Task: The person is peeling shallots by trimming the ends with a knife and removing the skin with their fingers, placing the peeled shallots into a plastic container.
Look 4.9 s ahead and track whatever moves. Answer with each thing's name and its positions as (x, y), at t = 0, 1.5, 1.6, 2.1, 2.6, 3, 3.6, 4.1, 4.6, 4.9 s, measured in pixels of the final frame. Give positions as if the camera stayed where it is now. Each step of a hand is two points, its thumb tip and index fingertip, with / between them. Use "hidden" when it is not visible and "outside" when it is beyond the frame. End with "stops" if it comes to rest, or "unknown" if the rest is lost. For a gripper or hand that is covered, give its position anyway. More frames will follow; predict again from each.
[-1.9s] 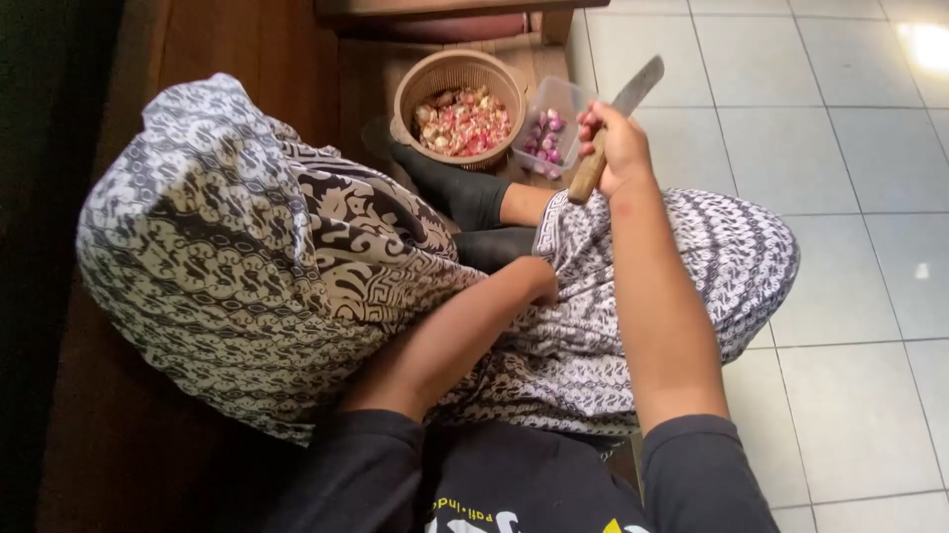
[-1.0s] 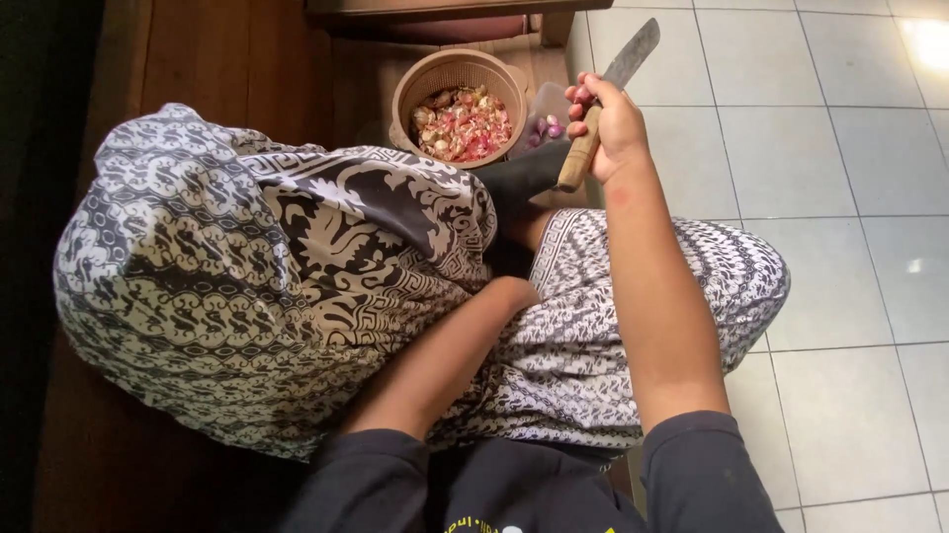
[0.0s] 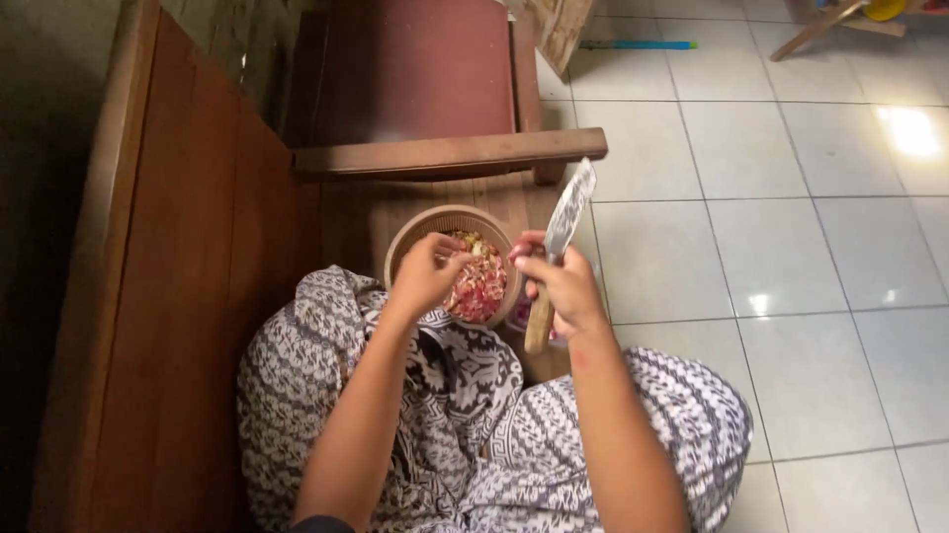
large knife with wooden handle: (558, 252) (583, 151) (571, 148) (572, 147) (594, 156) (577, 140) (545, 129) (540, 133) (554, 145) (555, 147)
small purple shallot: (519, 252) (522, 178) (510, 177) (514, 151) (545, 144) (518, 165) (486, 148) (490, 160) (497, 172) (504, 152)
left hand: (476, 263)/(464, 249) (505, 220)/(494, 190) (492, 204)/(481, 182) (436, 261)/(441, 246) (446, 258)/(418, 265) (537, 185)/(527, 150) (486, 148)/(474, 150) (483, 156)/(489, 152) (485, 161)/(485, 160) (456, 161)/(455, 154)
right hand: (515, 266)/(524, 240) (510, 194)/(523, 169) (505, 176)/(507, 166) (526, 149)/(516, 143) (557, 148)/(539, 141) (517, 160)/(507, 153) (503, 162)/(498, 128) (482, 170)/(490, 143) (498, 173)/(506, 159) (511, 152)/(511, 139)

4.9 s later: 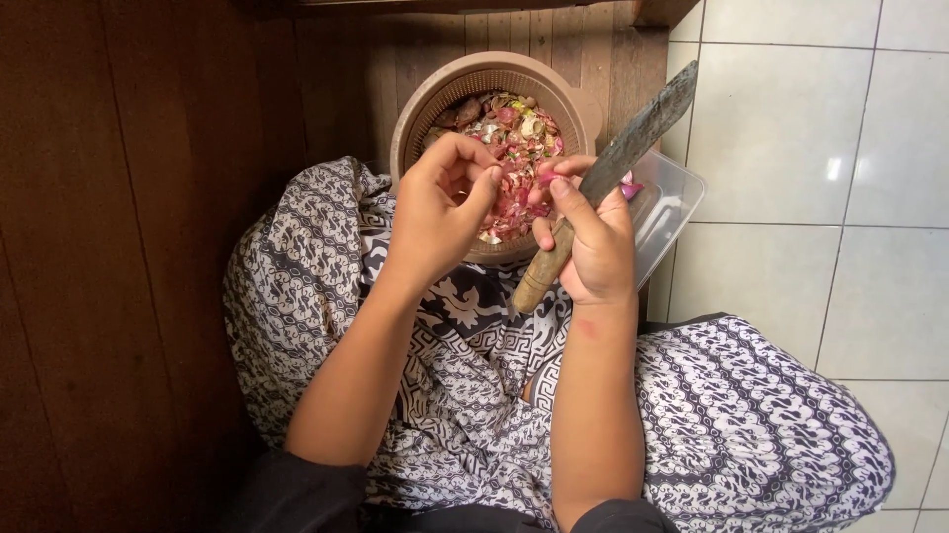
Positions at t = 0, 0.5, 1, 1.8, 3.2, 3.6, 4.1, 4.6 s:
large knife with wooden handle: (601, 184) (595, 177) (595, 182) (641, 180) (595, 199) (584, 198) (601, 194) (600, 189)
small purple shallot: (550, 179) (534, 182) (530, 186) (585, 184) (551, 194) (554, 205) (543, 199) (522, 177)
left hand: (494, 172)/(495, 167) (531, 190)/(530, 168) (515, 185)/(522, 170) (584, 201)/(593, 178) (548, 205)/(545, 183) (557, 211)/(555, 202) (543, 207)/(538, 190) (511, 182)/(510, 165)
right hand: (556, 180)/(560, 170) (541, 175)/(542, 169) (541, 182)/(540, 175) (599, 173)/(587, 172) (590, 211)/(576, 210) (586, 209)/(572, 211) (589, 203)/(580, 190) (587, 189)/(581, 169)

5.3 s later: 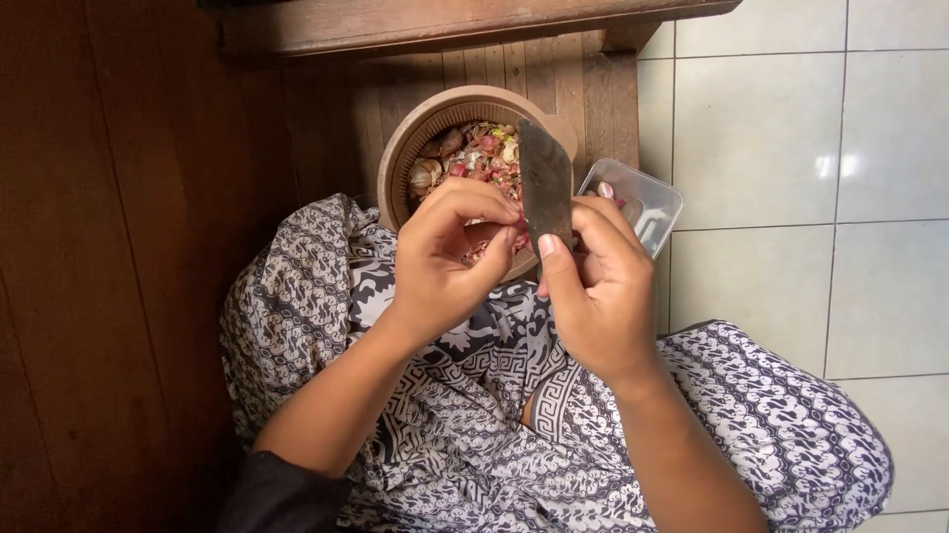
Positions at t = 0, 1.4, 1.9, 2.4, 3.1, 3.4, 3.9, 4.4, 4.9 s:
large knife with wooden handle: (549, 219) (545, 231) (560, 223) (555, 221) (578, 210) (582, 206) (566, 204) (557, 222) (567, 221)
small purple shallot: (517, 227) (522, 225) (520, 220) (525, 224) (517, 219) (505, 211) (509, 229) stops
left hand: (514, 228)/(509, 215) (522, 241)/(524, 245) (524, 236)/(528, 242) (524, 240)/(531, 240) (512, 228)/(504, 213) (503, 219)/(490, 204) (496, 230)/(495, 222) (504, 231)/(506, 222) (509, 233)/(503, 205)
right hand: (554, 234)/(538, 228) (554, 233)/(539, 214) (566, 229)/(555, 237) (563, 229)/(548, 224) (564, 225)/(561, 209) (567, 219)/(566, 198) (556, 219)/(547, 209) (549, 239)/(541, 241) (559, 236)/(549, 235)

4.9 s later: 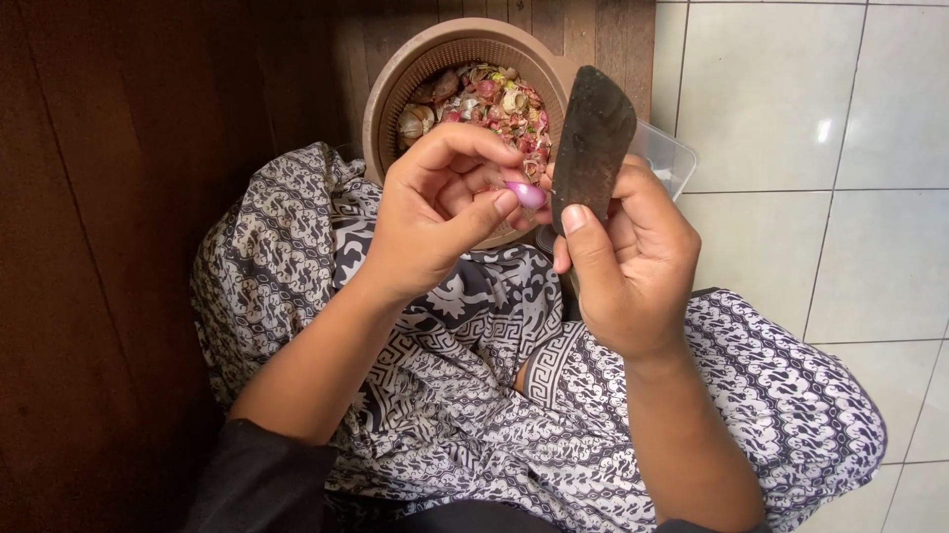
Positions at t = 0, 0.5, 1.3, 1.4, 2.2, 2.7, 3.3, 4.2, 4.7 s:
large knife with wooden handle: (584, 185) (565, 181) (912, 245) (911, 264) (860, 258) (774, 244) (599, 297) (622, 278) (626, 270)
small purple shallot: (525, 195) (531, 202) (499, 168) (516, 176) hidden hidden hidden hidden hidden
left hand: (517, 197)/(510, 164) (523, 209)/(519, 198) (525, 173)/(529, 150) (531, 172)/(543, 155) (628, 210)/(644, 174) (541, 113)/(561, 153) (449, 153)/(464, 149) (472, 169)/(453, 166) (466, 139)/(482, 127)
right hand: (575, 202)/(562, 200) (559, 206)/(561, 219) (902, 241)/(906, 221) (929, 247)/(917, 222) (836, 281)/(823, 261) (755, 256)/(755, 238) (584, 298)/(573, 260) (615, 284)/(600, 250) (618, 278)/(605, 238)

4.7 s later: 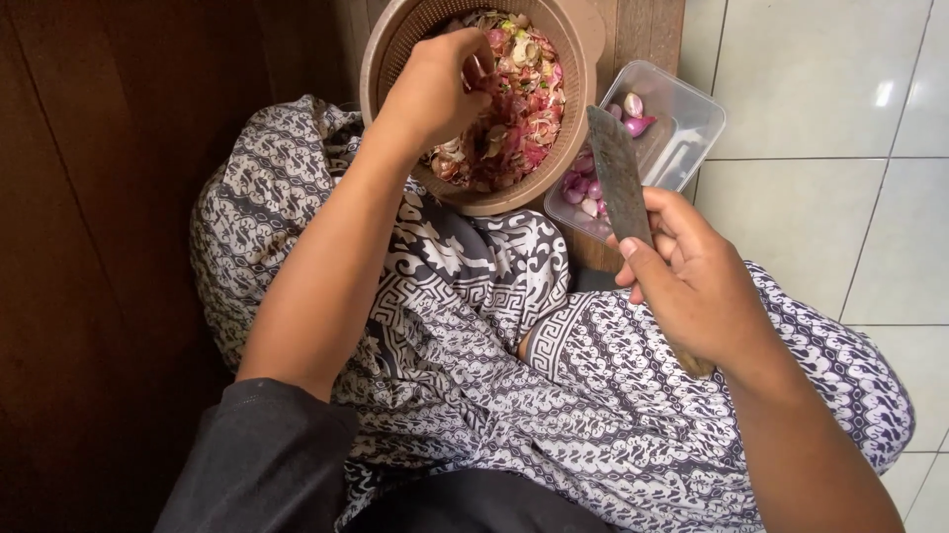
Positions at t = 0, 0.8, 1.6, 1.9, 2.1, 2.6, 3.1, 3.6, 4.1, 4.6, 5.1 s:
large knife with wooden handle: (635, 237) (602, 139) (628, 103) (629, 112) (637, 117) (648, 107) (640, 116) (659, 128) (658, 128) (642, 126) (635, 136)
plump red-purple shallot: hidden hidden (536, 123) (543, 115) (556, 112) (536, 114) (528, 137) (532, 142) (530, 147) (524, 144) (500, 129)
left hand: (470, 94)/(486, 79) (526, 71)/(520, 81) (515, 66)/(510, 83) (508, 60)/(509, 60) (467, 107)/(494, 33) (535, 133)/(543, 92) (536, 144)/(522, 132) (536, 161)/(513, 136) (530, 167)/(516, 126) (531, 158)/(527, 123) (494, 125)/(507, 89)
right hand: (625, 245)/(614, 202) (544, 152)/(578, 120) (541, 130)/(547, 115) (559, 124)/(565, 107) (571, 124)/(578, 104) (553, 125)/(564, 114) (539, 128)/(568, 106) (551, 133)/(554, 132) (559, 131)/(573, 136) (554, 125)/(577, 137) (568, 127)/(591, 132)

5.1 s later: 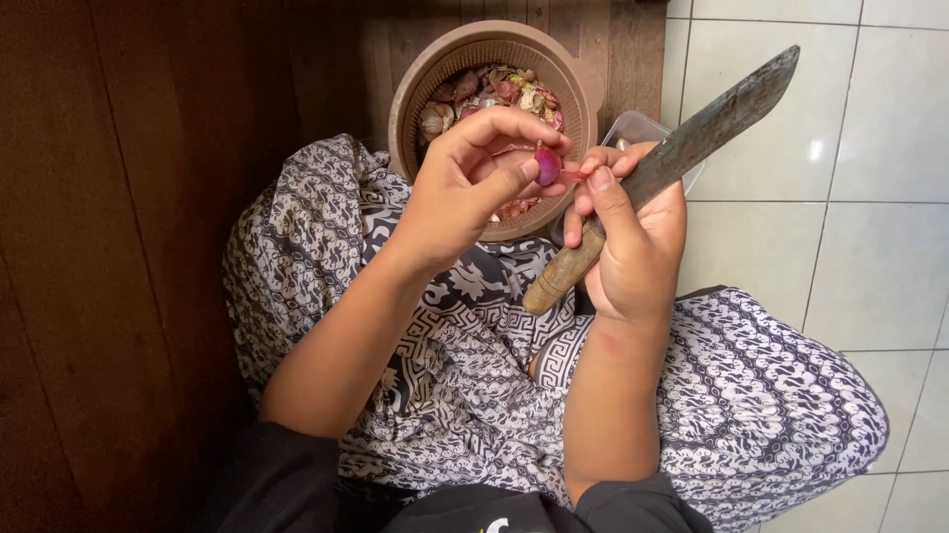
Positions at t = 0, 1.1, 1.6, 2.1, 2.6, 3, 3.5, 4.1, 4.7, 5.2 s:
large knife with wooden handle: (657, 175) (612, 166) (631, 167) (657, 185) (665, 181) (665, 178) (624, 170) (605, 163) (606, 175) (591, 190)
plump red-purple shallot: (546, 166) (532, 150) (540, 156) (559, 167) (560, 176) (559, 171) (546, 162) (556, 169) (566, 181) (555, 174)
left hand: (541, 163)/(554, 134) (524, 151)/(535, 118) (534, 156)/(546, 126) (558, 180)/(566, 143) (554, 183)/(566, 151) (549, 172)/(569, 138) (535, 163)/(550, 131) (557, 185)/(548, 150) (555, 193)/(556, 181) (545, 186)/(543, 159)
right hand: (601, 166)/(619, 170) (558, 153)/(562, 135) (559, 165)/(583, 132) (576, 169)/(570, 161) (580, 171)/(568, 169) (593, 167)/(584, 153) (614, 194)/(629, 187) (591, 184)/(607, 185) (585, 193)/(598, 167) (593, 177)/(577, 160)

